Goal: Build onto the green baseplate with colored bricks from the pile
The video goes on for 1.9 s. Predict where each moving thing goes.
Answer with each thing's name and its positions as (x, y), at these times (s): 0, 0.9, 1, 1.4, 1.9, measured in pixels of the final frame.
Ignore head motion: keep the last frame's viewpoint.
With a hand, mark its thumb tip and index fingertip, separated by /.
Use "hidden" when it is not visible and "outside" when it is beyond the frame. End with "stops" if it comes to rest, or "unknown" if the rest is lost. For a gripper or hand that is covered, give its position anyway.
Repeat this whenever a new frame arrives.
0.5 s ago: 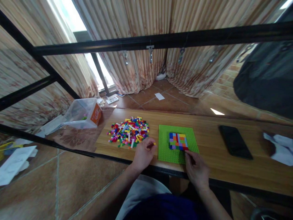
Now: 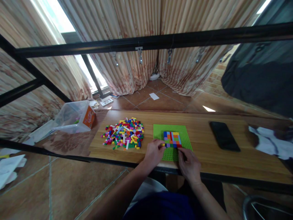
left hand: (163, 147)/(166, 145) (167, 145)/(166, 143) (168, 145)/(165, 142) (172, 145)/(164, 142) (163, 144)/(165, 142)

